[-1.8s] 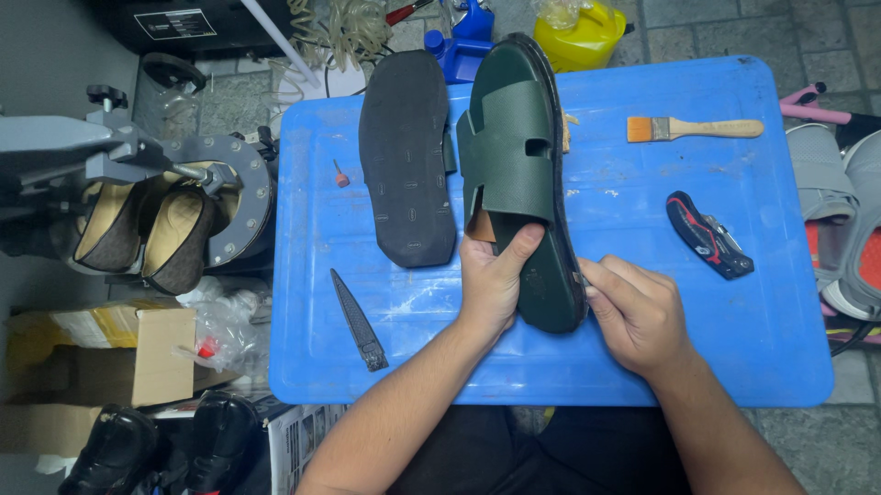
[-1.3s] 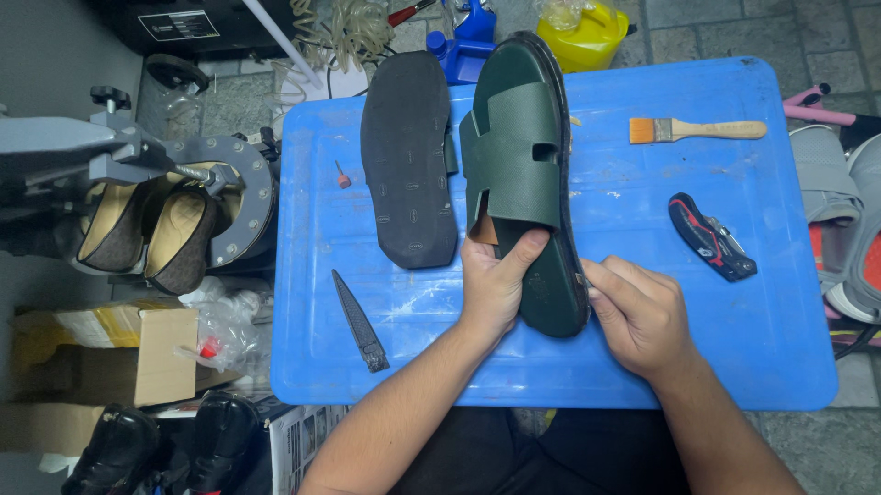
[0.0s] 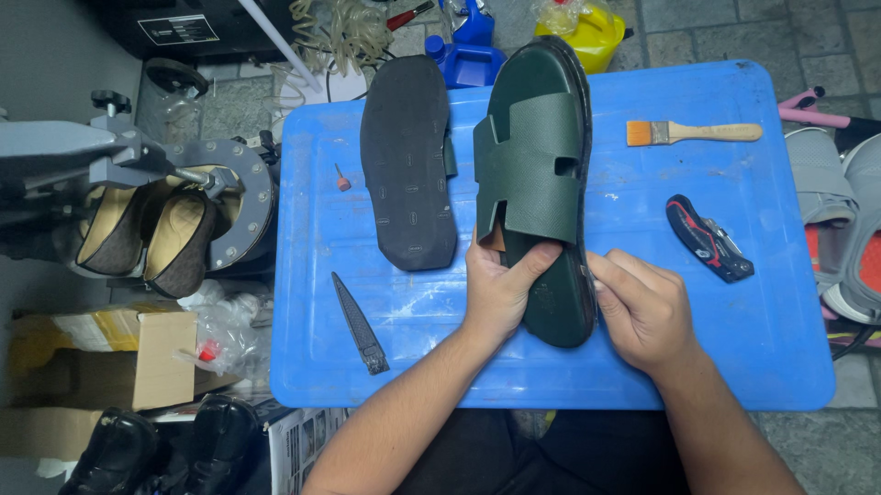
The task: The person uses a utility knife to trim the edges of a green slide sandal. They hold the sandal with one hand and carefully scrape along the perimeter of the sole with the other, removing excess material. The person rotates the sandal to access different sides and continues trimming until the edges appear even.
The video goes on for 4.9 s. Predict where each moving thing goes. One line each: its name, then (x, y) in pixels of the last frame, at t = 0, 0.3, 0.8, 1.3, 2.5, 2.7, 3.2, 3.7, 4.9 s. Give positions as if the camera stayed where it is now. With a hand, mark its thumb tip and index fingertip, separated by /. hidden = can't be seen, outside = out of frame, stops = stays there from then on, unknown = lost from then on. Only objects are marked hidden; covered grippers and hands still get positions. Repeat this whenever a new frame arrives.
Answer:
green slide sandal: (538, 193) (542, 194) (543, 194) (517, 181) (522, 184) (524, 186) (531, 190) stops
left hand: (553, 245)/(532, 217) (556, 247)/(535, 217) (557, 241)/(540, 214) (527, 217)/(516, 196) (541, 236)/(522, 206) (542, 237)/(526, 211) (548, 244)/(538, 220) (552, 247)/(540, 222) (552, 244)/(548, 226)

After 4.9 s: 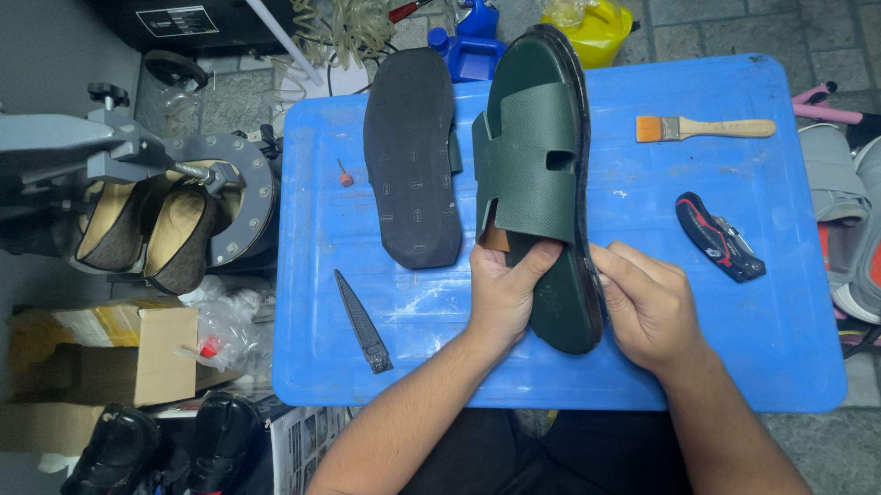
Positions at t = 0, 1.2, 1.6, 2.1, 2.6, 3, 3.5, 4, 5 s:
green slide sandal: (538, 190) (543, 191) (545, 192) (548, 193) (550, 195) (552, 196) (555, 198) (556, 200) (561, 205)
small metal trimming blade: (597, 271) (601, 269) (601, 269) (603, 267) (605, 265) (606, 264) stops
left hand: (554, 242)/(550, 223) (559, 246)/(554, 226) (561, 249)/(554, 224) (565, 251)/(556, 225) (567, 253)/(557, 225) (569, 254)/(560, 227) (571, 256)/(562, 227) (571, 259)/(563, 229) (577, 265)/(572, 237)
right hand: (597, 272)/(581, 245) (598, 270)/(586, 243) (599, 270)/(587, 242) (600, 268)/(587, 237) (601, 265)/(588, 237) (603, 264)/(590, 234) (603, 262)/(590, 233) (604, 260)/(592, 231) (607, 256)/(596, 230)

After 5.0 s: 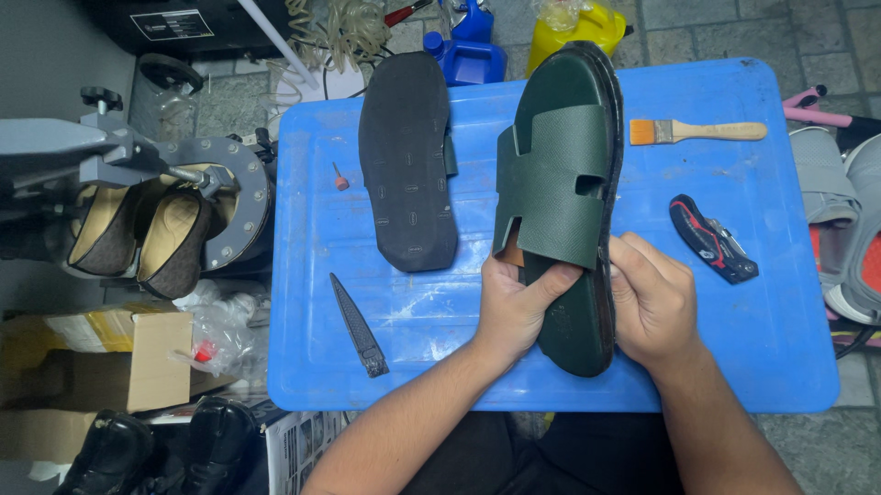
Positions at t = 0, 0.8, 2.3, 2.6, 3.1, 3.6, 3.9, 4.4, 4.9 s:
green slide sandal: (559, 209) (561, 211) (540, 227) (541, 230) (544, 229) (547, 231) (548, 233) (556, 237) (558, 240)
small metal trimming blade: (610, 264) (612, 262) (594, 253) (594, 255) (597, 255) (601, 254) (602, 254) stops
left hand: (575, 268)/(570, 240) (577, 269)/(572, 241) (550, 249)/(540, 226) (551, 252)/(544, 230) (557, 256)/(545, 232) (560, 256)/(545, 232) (560, 258)/(547, 234) (568, 265)/(554, 238) (569, 267)/(555, 239)

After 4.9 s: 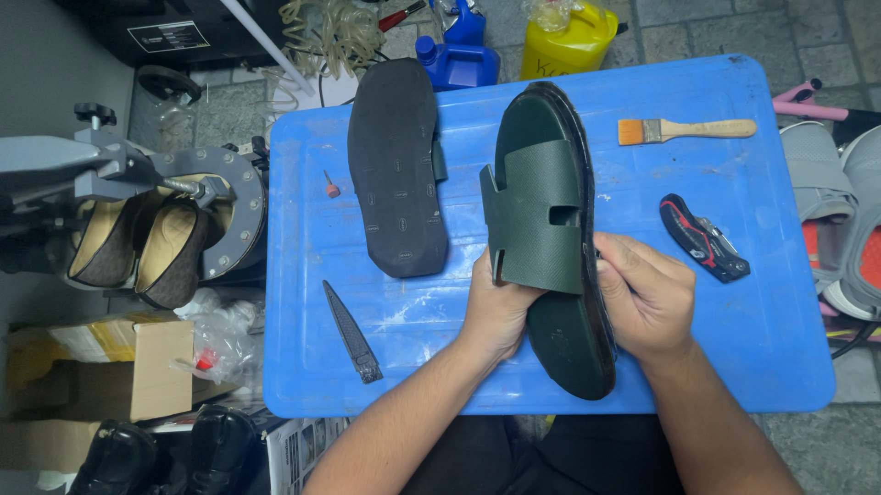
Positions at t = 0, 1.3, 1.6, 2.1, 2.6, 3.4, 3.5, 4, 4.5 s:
green slide sandal: (548, 242) (557, 247) (558, 249) (560, 251) (564, 254) (569, 258) (571, 258) (573, 261) (592, 248)
small metal trimming blade: (597, 254) (606, 246) (610, 244) (612, 242) (616, 239) (624, 239) (625, 238) (630, 237) (647, 239)
left hand: (559, 269)/(545, 241) (567, 275)/(556, 246) (570, 278)/(557, 246) (571, 279)/(559, 248) (573, 283)/(560, 247) (581, 289)/(566, 251) (581, 290)/(566, 251) (584, 293)/(568, 252) (547, 316)/(516, 179)
right hand: (597, 260)/(597, 232) (605, 250)/(606, 222) (607, 248)/(608, 221) (612, 246)/(612, 218) (616, 246)/(618, 218) (621, 242)/(623, 216) (622, 242)/(624, 214) (626, 240)/(629, 213) (638, 240)/(638, 217)

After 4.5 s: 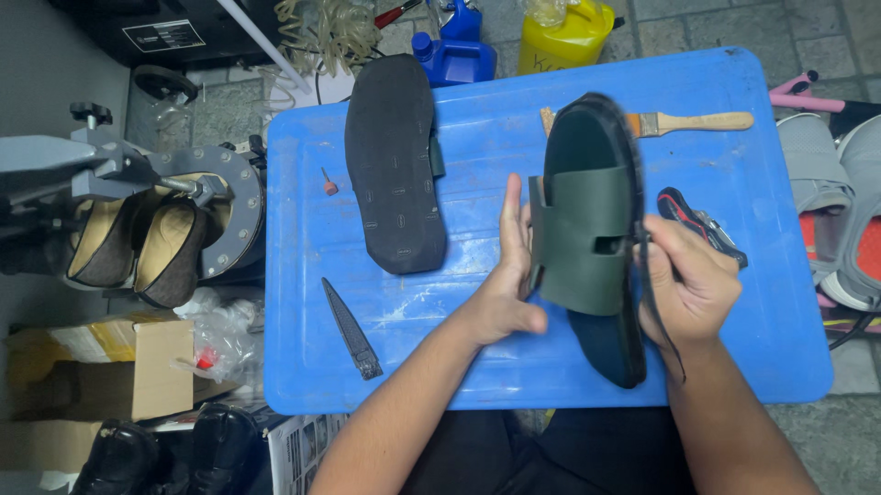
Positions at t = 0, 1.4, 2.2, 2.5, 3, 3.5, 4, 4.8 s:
green slide sandal: (592, 245) (552, 307) (555, 312) (554, 314) (554, 316) (553, 319) stops
small metal trimming blade: (647, 235) (594, 281) (597, 278) (598, 274) (601, 271) (603, 270) stops
left hand: (547, 314)/(515, 176) (555, 263)/(529, 173) (561, 267)/(532, 178) (563, 271)/(536, 178) (569, 276)/(540, 180) (571, 284)/(539, 183) stops
right hand: (638, 237)/(638, 213) (587, 280)/(587, 260) (591, 277)/(590, 257) (592, 276)/(592, 254) (598, 272)/(595, 251) stops

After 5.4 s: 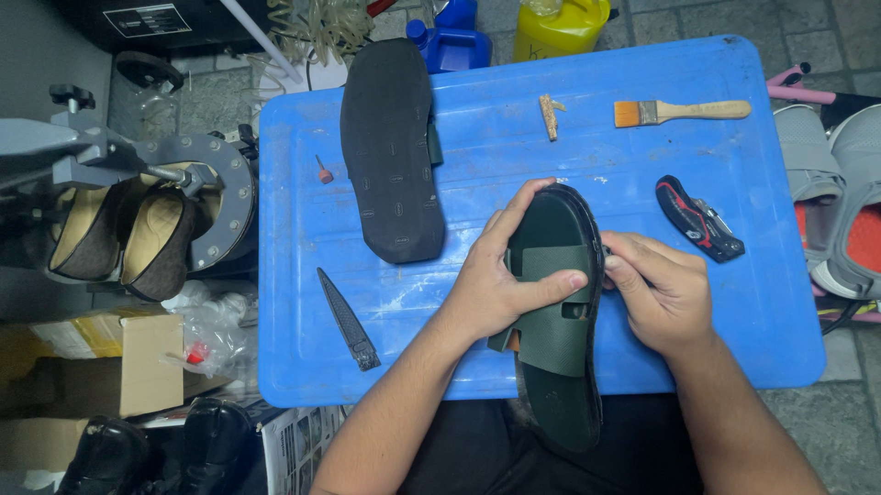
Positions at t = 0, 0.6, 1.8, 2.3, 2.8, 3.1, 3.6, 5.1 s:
green slide sandal: (555, 318) (555, 321) (556, 327) (524, 410) (503, 490) (502, 484) (506, 484) (512, 491)
small metal trimming blade: (606, 250) (607, 247) (613, 246) (589, 364) (558, 425) (555, 414) (559, 408) (561, 400)
left hand: (582, 283)/(551, 181) (583, 287)/(553, 183) (586, 295)/(561, 196) (537, 335)/(543, 317) (505, 393)/(515, 370) (506, 390)/(513, 368) (513, 392)/(518, 368) (524, 408)/(527, 384)
right hand: (607, 255)/(595, 232) (609, 252)/(595, 230) (616, 254)/(604, 230) (595, 368)/(581, 342) (563, 432)/(549, 404) (561, 423)/(546, 396) (564, 417)/(549, 391) (573, 412)/(553, 390)

